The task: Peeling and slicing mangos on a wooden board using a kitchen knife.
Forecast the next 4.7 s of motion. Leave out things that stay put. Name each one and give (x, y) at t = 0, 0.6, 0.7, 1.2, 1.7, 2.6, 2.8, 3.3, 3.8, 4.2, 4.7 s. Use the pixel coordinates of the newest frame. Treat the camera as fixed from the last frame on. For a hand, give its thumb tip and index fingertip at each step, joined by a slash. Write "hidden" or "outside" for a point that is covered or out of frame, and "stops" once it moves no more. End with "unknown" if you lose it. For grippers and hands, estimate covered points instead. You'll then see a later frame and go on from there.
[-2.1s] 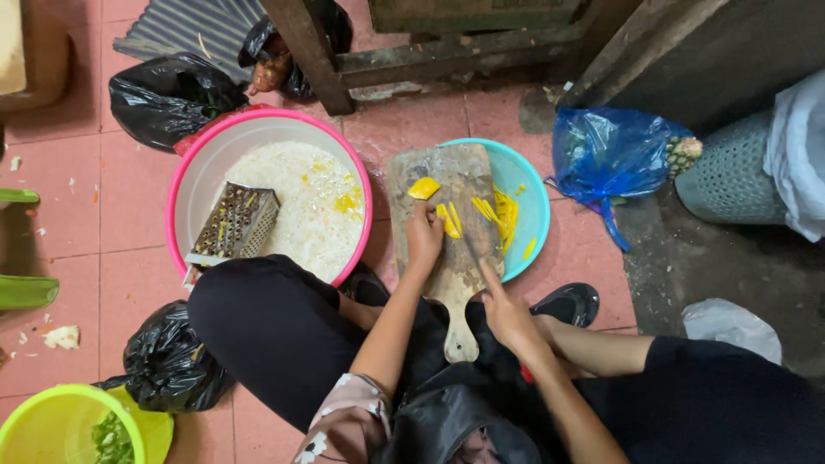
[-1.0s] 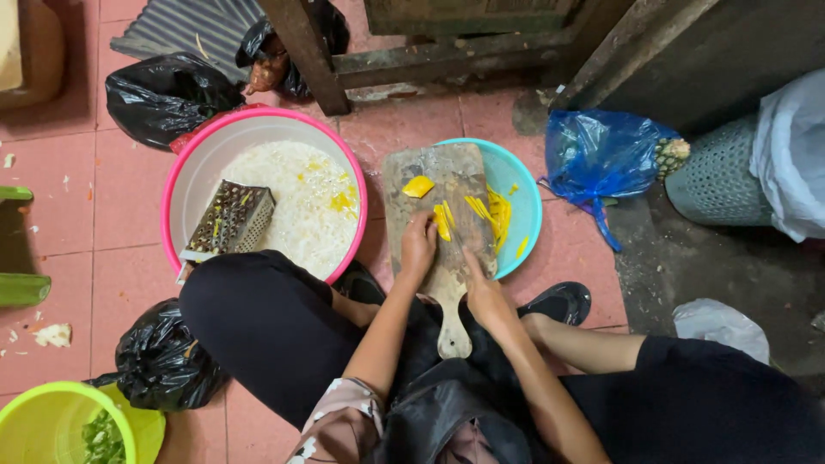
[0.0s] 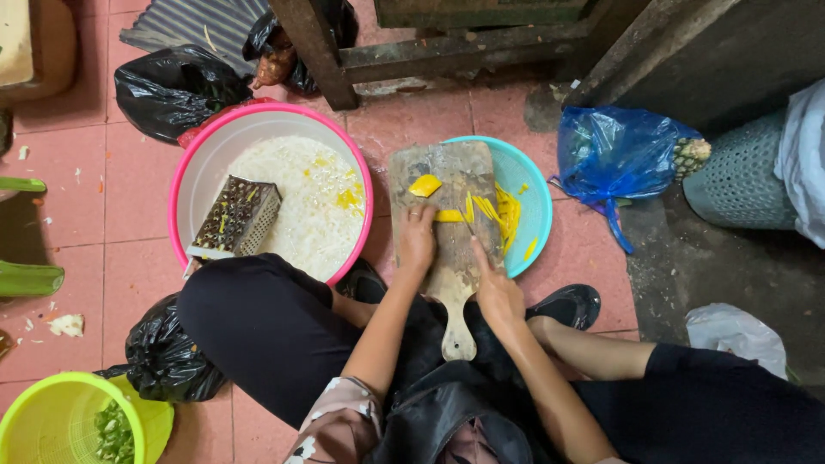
red-handled kitchen knife: (473, 236) (471, 236) (473, 234) (467, 242) (471, 246) (471, 250) (470, 248) (472, 255) (477, 254) (466, 249) (471, 260)
bunch of mango slices: (447, 215) (452, 219) (453, 219) (455, 219) (458, 232) (458, 235) (457, 231) (457, 230) (457, 234) (458, 231) (457, 227)
left hand: (429, 222)/(438, 209) (454, 221)/(450, 206) (456, 223)/(451, 207) (455, 226)/(450, 205) (459, 230)/(455, 212) (459, 238)/(454, 224) (459, 236)/(453, 223) (460, 241)/(452, 222) (454, 233)/(453, 224) stops
right hand: (487, 280)/(476, 239) (482, 273)/(473, 235) (479, 271)/(475, 235) (470, 278)/(468, 240) (480, 286)/(476, 249) (471, 285)/(473, 249) (472, 284)/(472, 248) (466, 278)/(472, 239) (479, 291)/(479, 251) (476, 280)/(468, 244) (468, 285)/(474, 246)

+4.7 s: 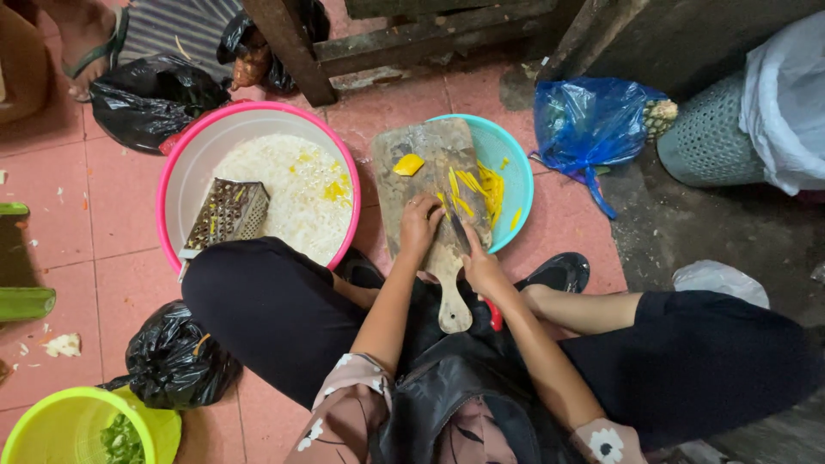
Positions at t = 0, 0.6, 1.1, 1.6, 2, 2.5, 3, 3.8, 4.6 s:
red-handled kitchen knife: (462, 236) (461, 218) (464, 224) (455, 217) (457, 224) (481, 221) (505, 195) (459, 207) (456, 209)
small mango chunk: (409, 165) (409, 165) (409, 165) (409, 165) (409, 165) (409, 165) (415, 159) (436, 163) (429, 164)
bunch of mango slices: (445, 204) (447, 205) (448, 206) (448, 206) (450, 206) (464, 197) (494, 189) hidden hidden
left hand: (445, 211)/(442, 206) (439, 205)/(439, 200) (381, 197)/(370, 190) (391, 200)/(387, 202) (390, 198)/(385, 198) (391, 198)/(385, 199) (406, 178)/(398, 164) (437, 176)/(437, 171) (435, 180)/(436, 177)
right hand: (461, 261)/(463, 222) (466, 251)/(463, 217) (464, 246)/(465, 212) (462, 247)/(455, 209) (464, 254)/(458, 219) (484, 253)/(484, 217) (502, 222)/(515, 190) (460, 228)/(476, 224) (458, 226)/(473, 227)

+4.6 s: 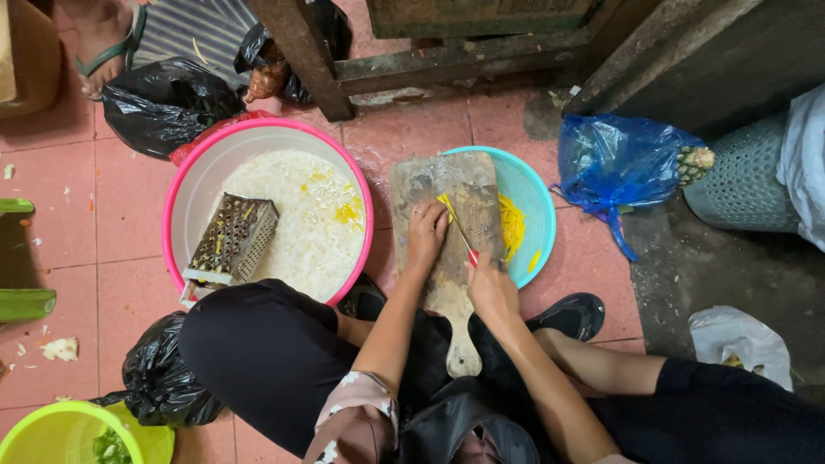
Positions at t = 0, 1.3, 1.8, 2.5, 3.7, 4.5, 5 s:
red-handled kitchen knife: (467, 244) (478, 256) (459, 243) (492, 260) (474, 261) (479, 254) (472, 258)
small mango chunk: (443, 206) (446, 211) (444, 214) (459, 235) (460, 232) (459, 224) (460, 224)
left hand: (447, 212)/(448, 209) (443, 219)/(443, 217) (443, 223)/(443, 220) (458, 245)/(457, 242) stops
right hand: (468, 263)/(484, 264) (479, 277)/(493, 281) (456, 258)/(472, 257) (493, 288)/(508, 292) (475, 284)/(489, 286) (480, 272)/(493, 276) (476, 283)/(488, 284)

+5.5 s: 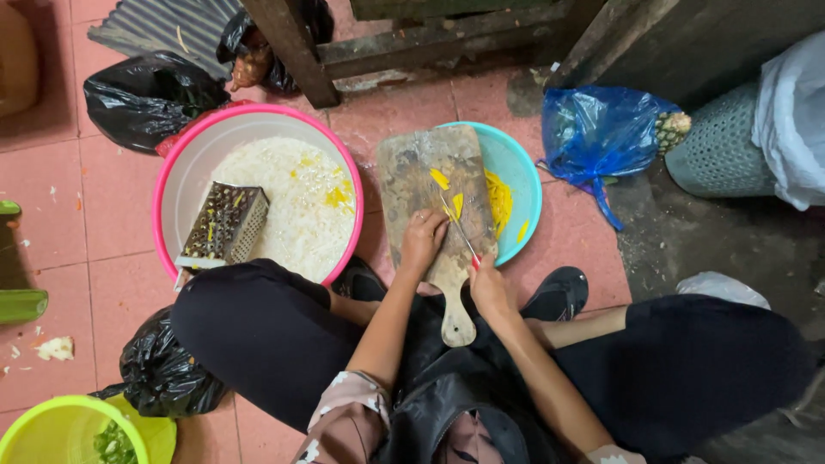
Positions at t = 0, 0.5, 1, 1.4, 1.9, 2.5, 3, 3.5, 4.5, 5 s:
wooden cutting board: (437, 205) (447, 201) (444, 193) (453, 193) (442, 195) (418, 180) (299, 86) (280, 94) (421, 122) (658, 103)
red-handled kitchen knife: (468, 242) (460, 219) (507, 209) (572, 241) (514, 202) (522, 194) (520, 214) (570, 266) (560, 40) (730, 164)
yellow-handled knife: hidden hidden hidden hidden hidden (511, 214) (511, 214) (521, 256) (414, 218) (414, 218)
left hand: (447, 223)/(448, 221) (392, 199)/(388, 191) (383, 199)/(377, 191) (426, 191)/(421, 180) (399, 229)/(378, 219) (425, 251)/(414, 268) (339, 210)/(332, 220) (338, 218)/(335, 229) (420, 218)/(419, 231) (515, 168)/(514, 176)
right hand: (471, 269)/(487, 265) (462, 239)/(475, 242) (503, 224)/(508, 234) (582, 252)/(588, 277) (504, 231)/(508, 232) (515, 220)/(521, 223) (513, 250)/(523, 244) (554, 304)/(561, 300) (525, 84)/(524, 88) (672, 180)/(664, 183)

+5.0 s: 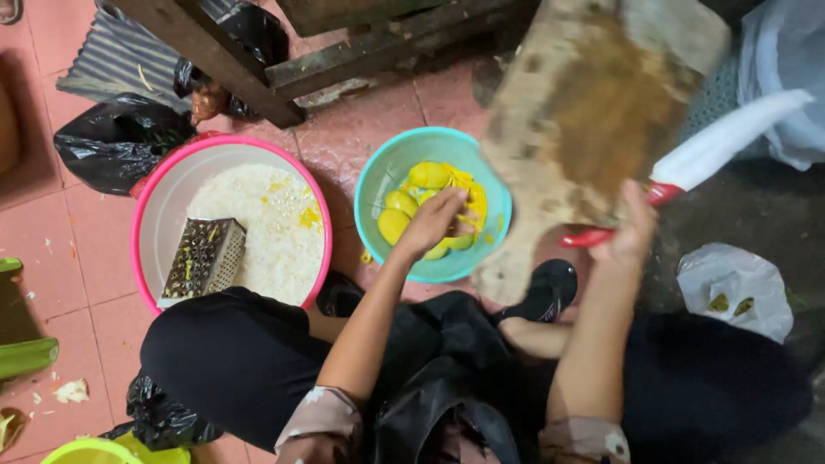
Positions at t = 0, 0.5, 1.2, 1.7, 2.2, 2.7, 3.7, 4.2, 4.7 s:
wooden cutting board: (603, 110) (716, 137) (600, 133) (408, 213) (387, 226) stops
red-handled kitchen knife: (696, 161) (781, 248) (709, 211) (473, 209) (477, 202) (469, 211) (448, 230) (439, 226) (446, 208)
whole peeled mango: (440, 221) (440, 221) (426, 229) (352, 232) (377, 233) (383, 222) (398, 244) (414, 250) (420, 245)
left hand: (468, 194)/(472, 198) (472, 246)/(475, 237) (415, 242)/(413, 222) (300, 229)/(355, 203) (333, 223)/(386, 220) (354, 218)/(395, 211) (360, 230)/(407, 232) (393, 238)/(404, 222) (383, 234)/(383, 222)
right hand: (636, 185)/(631, 186) (734, 243)/(731, 206) (650, 232)/(654, 206) (457, 233)/(462, 232) (462, 223)/(474, 213) (453, 231)/(475, 217) (449, 246)/(453, 218) (415, 249)/(421, 235) (417, 256)/(428, 231)

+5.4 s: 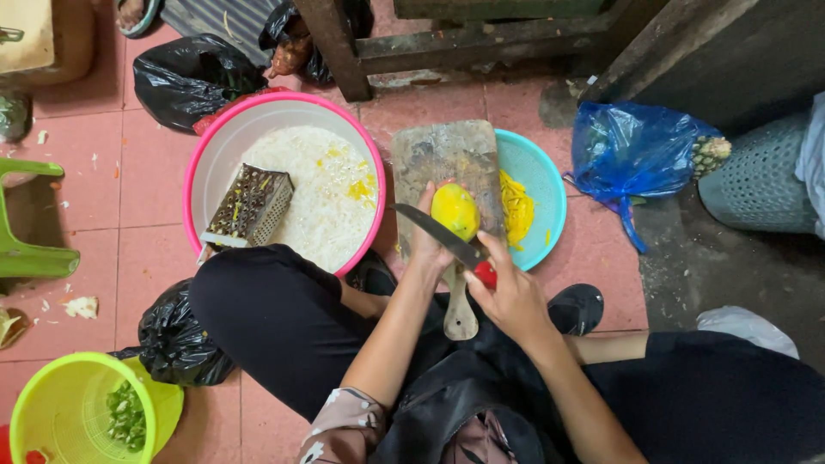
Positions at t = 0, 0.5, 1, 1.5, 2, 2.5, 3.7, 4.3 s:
red-handled kitchen knife: (455, 246) (453, 240) (453, 240) (450, 242) (450, 245) (457, 245) (795, 391) (537, 249)
whole peeled mango: (454, 213) (452, 213) (452, 212) (448, 214) (444, 217) (461, 222) (420, 201) (443, 213)
left hand: (427, 184)/(450, 183) (428, 185)/(448, 184) (426, 188)/(446, 187) (428, 187)/(444, 198) (424, 193)/(433, 202) (446, 196)/(458, 202) (398, 185)/(419, 189) (416, 186)/(436, 188)
right hand: (463, 279)/(481, 232) (462, 272)/(467, 229) (464, 273)/(475, 225) (466, 271)/(478, 228) (461, 272)/(482, 222) (471, 274)/(492, 223) outside/(789, 337) (514, 253)/(541, 216)

